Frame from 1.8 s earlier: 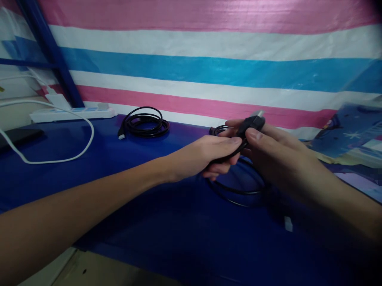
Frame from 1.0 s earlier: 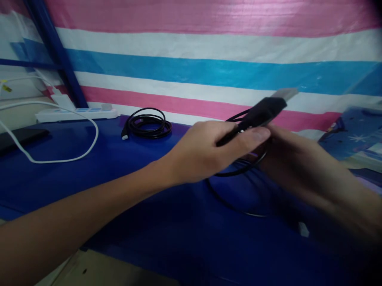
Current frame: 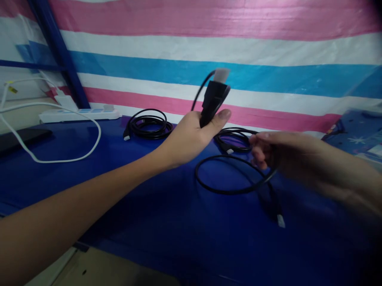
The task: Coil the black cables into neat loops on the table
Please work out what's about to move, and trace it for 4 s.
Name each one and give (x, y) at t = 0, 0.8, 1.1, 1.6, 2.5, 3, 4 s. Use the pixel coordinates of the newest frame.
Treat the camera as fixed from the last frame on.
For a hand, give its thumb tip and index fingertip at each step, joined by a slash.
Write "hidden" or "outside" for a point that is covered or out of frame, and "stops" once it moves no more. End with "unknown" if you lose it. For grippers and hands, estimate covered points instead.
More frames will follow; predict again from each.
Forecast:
black HDMI cable: (233, 155) (244, 149) (224, 106) (239, 148) (245, 150) (242, 151) (243, 156)
left hand: (240, 113)/(209, 139) (274, 194)/(233, 191) (254, 129)/(217, 155) (279, 201)/(264, 187) (249, 155)/(231, 152) (238, 174)/(234, 180) (240, 186)/(237, 188)
right hand: (250, 134)/(252, 150) (279, 109)/(261, 146) (244, 142)/(248, 159) (250, 128)/(226, 158) (250, 147)/(248, 156) (242, 147)/(237, 155) (254, 169)/(249, 174)

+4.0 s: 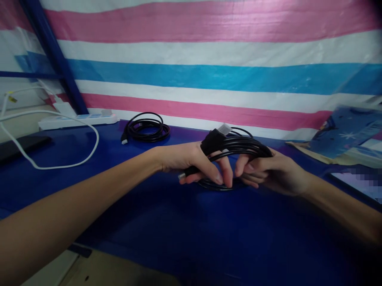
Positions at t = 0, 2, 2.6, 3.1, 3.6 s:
black HDMI cable: (233, 155) (237, 134) (232, 136) (230, 136) (228, 138)
left hand: (230, 183)/(227, 186) (228, 132)/(226, 128) (224, 131)/(222, 124) (222, 127)/(222, 128) unknown
right hand: (244, 167)/(240, 172) (245, 134)/(242, 132) (245, 139)/(240, 139) (238, 137)/(239, 135) (242, 141)/(236, 137)

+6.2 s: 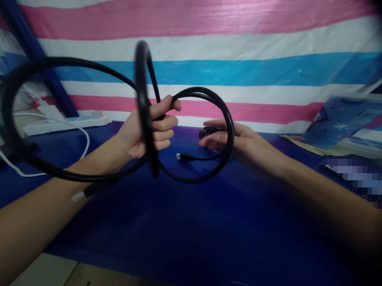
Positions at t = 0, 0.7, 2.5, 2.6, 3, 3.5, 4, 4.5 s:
black HDMI cable: (140, 123) (187, 154) (188, 142) (188, 144) (191, 137) (211, 162) (208, 145) (236, 123)
left hand: (166, 101)/(178, 110) (176, 135)/(178, 125) (168, 115)/(168, 111) (168, 118)/(169, 115) (172, 119)/(173, 119) (201, 105)/(214, 128) (180, 101)/(191, 106) (219, 92)/(210, 92)
right hand: (208, 136)/(202, 124) (204, 143)/(205, 130) (232, 178)/(186, 141) (216, 197)/(170, 147) (185, 148)/(170, 146) (211, 124)/(226, 138) (211, 131)/(206, 137) (248, 102)/(238, 101)

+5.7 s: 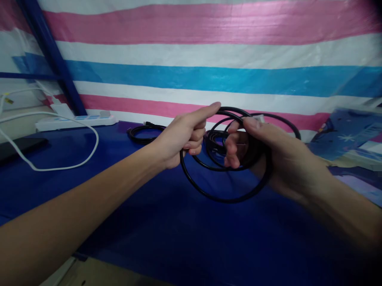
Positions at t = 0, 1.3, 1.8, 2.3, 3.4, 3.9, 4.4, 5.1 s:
black HDMI cable: (230, 151) (219, 161) (222, 162) (221, 160) (225, 104) (235, 92) (228, 141) (227, 153)
left hand: (225, 103)/(197, 127) (216, 138)/(234, 111) (213, 136)/(224, 121) (213, 144)/(229, 125) (186, 95)/(200, 87) (201, 114)/(205, 110) (212, 145)/(212, 135) (242, 138)/(223, 151)
right hand: (239, 116)/(230, 138) (215, 152)/(228, 162) (218, 158)/(228, 166) (215, 153)/(232, 165) (279, 94)/(240, 117) (233, 123)/(220, 132) (232, 124)/(248, 135) (239, 133)/(248, 121)

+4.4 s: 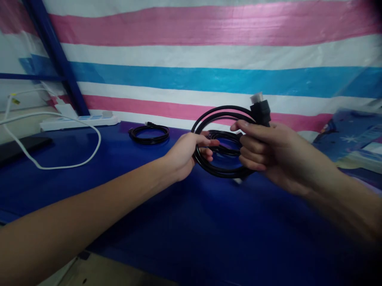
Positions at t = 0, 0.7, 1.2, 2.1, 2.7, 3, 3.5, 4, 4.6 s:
black HDMI cable: (228, 141) (227, 153) (229, 155) (220, 150) (238, 130) (222, 118) (232, 127) (225, 136) (222, 140)
left hand: (212, 145)/(212, 135) (241, 138)/(223, 150) (240, 135)/(239, 139) (215, 146)/(216, 137) (244, 149)/(241, 141) (215, 124)/(191, 138) (228, 139)/(212, 149) (209, 147)/(208, 146) (205, 148)/(206, 149)
right hand: (232, 124)/(248, 135) (239, 133)/(249, 121) (228, 141)/(259, 153) (225, 139)/(222, 136) (247, 124)/(242, 120) (221, 136)/(220, 141) (240, 129)/(232, 139) unknown

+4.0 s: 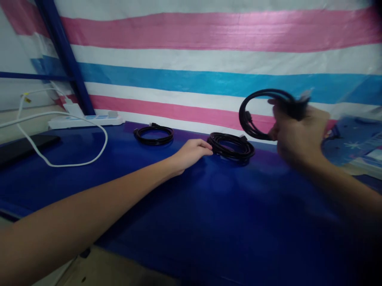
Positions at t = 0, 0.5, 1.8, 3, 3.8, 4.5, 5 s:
black HDMI cable: (230, 140) (225, 142) (232, 140) (247, 125) (235, 137) (237, 145) (235, 138)
left hand: (214, 150)/(212, 149) (210, 151)/(211, 152) (218, 136)/(223, 135) unknown

